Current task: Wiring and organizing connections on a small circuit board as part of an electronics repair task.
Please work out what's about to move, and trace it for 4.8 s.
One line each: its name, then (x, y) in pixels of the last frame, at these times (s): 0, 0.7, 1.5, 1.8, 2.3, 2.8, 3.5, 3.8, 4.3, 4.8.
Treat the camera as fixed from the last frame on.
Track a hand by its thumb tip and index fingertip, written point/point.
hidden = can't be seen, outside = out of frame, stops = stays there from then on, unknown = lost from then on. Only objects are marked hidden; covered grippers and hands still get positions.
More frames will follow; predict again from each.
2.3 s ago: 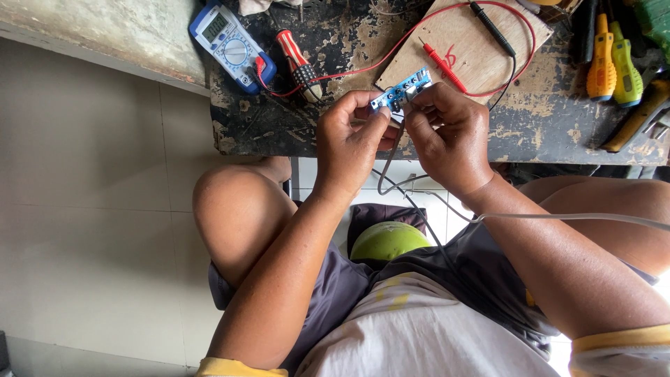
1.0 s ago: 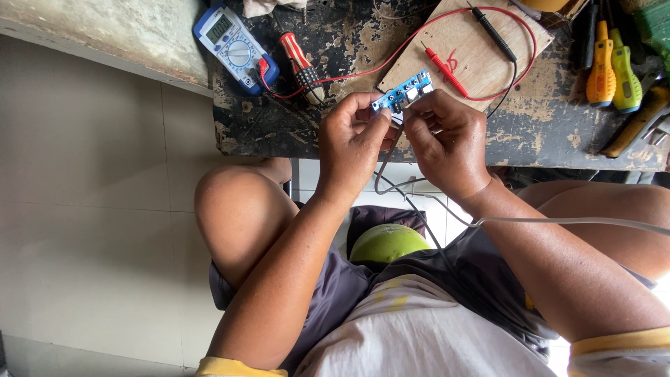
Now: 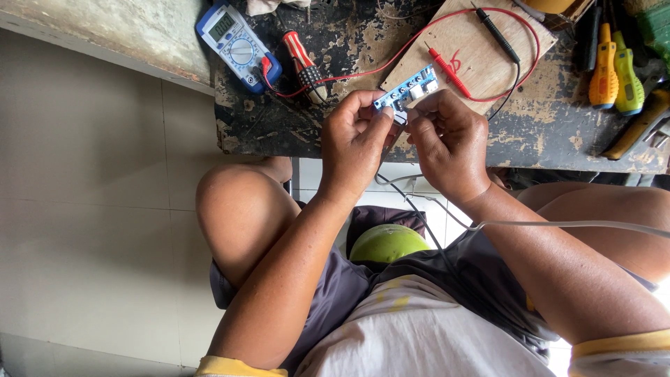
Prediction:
small blue circuit board: (405, 90) (411, 94) (414, 90) (412, 78) (417, 74) (409, 77) (413, 81) stops
grey cable with white plug: (382, 165) (383, 166) (384, 169) (386, 149) (387, 144) (388, 142) (384, 149) stops
left hand: (388, 111)/(389, 97) (393, 113)/(395, 101) (396, 104)/(396, 93) (397, 90)/(396, 80) (401, 84)/(401, 74) (392, 87)/(393, 75) (398, 92)/(398, 82) (391, 90)/(392, 84) (388, 90)/(390, 84) (399, 97)/(398, 89)
right hand: (417, 112)/(410, 116) (415, 123)/(412, 125) (415, 122)/(414, 119) (463, 94)/(464, 86) (454, 95)/(458, 81) (453, 86)/(456, 74) (406, 100)/(405, 100) (413, 107)/(411, 104) stops

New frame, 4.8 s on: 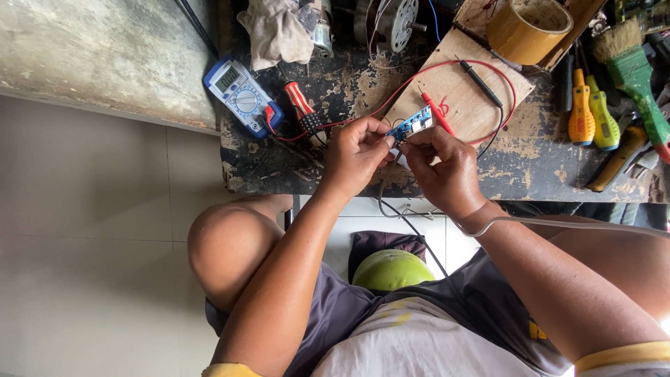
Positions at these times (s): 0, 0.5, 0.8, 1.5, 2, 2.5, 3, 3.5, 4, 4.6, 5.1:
grey cable with white plug: (381, 191) (382, 190) (382, 190) (384, 190) (388, 193) (390, 192) (389, 191) (389, 191) (390, 190) (396, 187) (396, 186)
left hand: (394, 139)/(393, 131) (394, 140)/(394, 132) (386, 133)/(387, 126) (373, 131)/(377, 120) (384, 140)/(388, 130) (389, 138)/(392, 127) (395, 144)/(391, 127) (398, 146)/(392, 128) (394, 143)/(392, 130) stops
right hand: (406, 147)/(408, 144) (408, 148)/(408, 144) (409, 148)/(407, 145) (410, 150)/(410, 146) (420, 153)/(416, 149) (408, 160)/(407, 155) (410, 157)/(407, 153) (408, 158)/(407, 155) (412, 148)/(410, 148) stops

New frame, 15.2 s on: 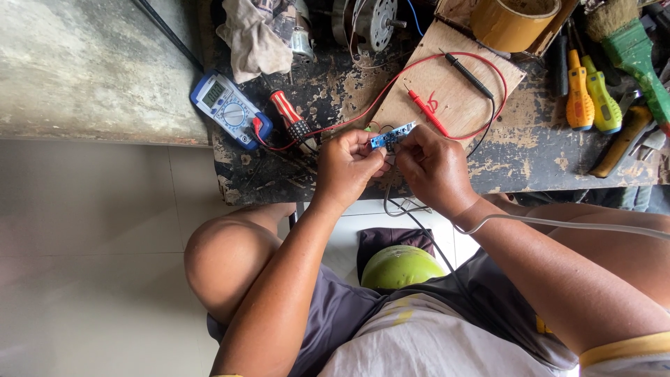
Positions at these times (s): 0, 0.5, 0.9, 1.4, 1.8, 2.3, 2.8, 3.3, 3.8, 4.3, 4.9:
small blue circuit board: (393, 135) (393, 135) (392, 136) (393, 136) (396, 131) (389, 128) (378, 113) (388, 121) (400, 129) (390, 140) (410, 115)
grey cable with white plug: (387, 191) (388, 191) (388, 191) (388, 192) (387, 192) (379, 199) (385, 199) (387, 201) (376, 226) (394, 177) (400, 172)
left hand: (387, 150)/(384, 139) (387, 151)/(384, 139) (388, 152)/(385, 140) (387, 152)/(384, 141) (386, 146)/(383, 132) (382, 141)/(381, 128) (367, 127)/(364, 108) (369, 136)/(362, 116) (407, 156)/(400, 137) (391, 140)/(400, 139) (375, 138)/(376, 133)
right hand: (406, 153)/(402, 151) (405, 153)/(403, 150) (405, 153)/(403, 151) (406, 153)/(404, 152) (407, 152)/(402, 152) (400, 168)/(395, 166) (412, 170)/(408, 167) (420, 163)/(419, 165) (413, 159)/(417, 163) (400, 143)/(407, 147) (450, 83)/(450, 86)

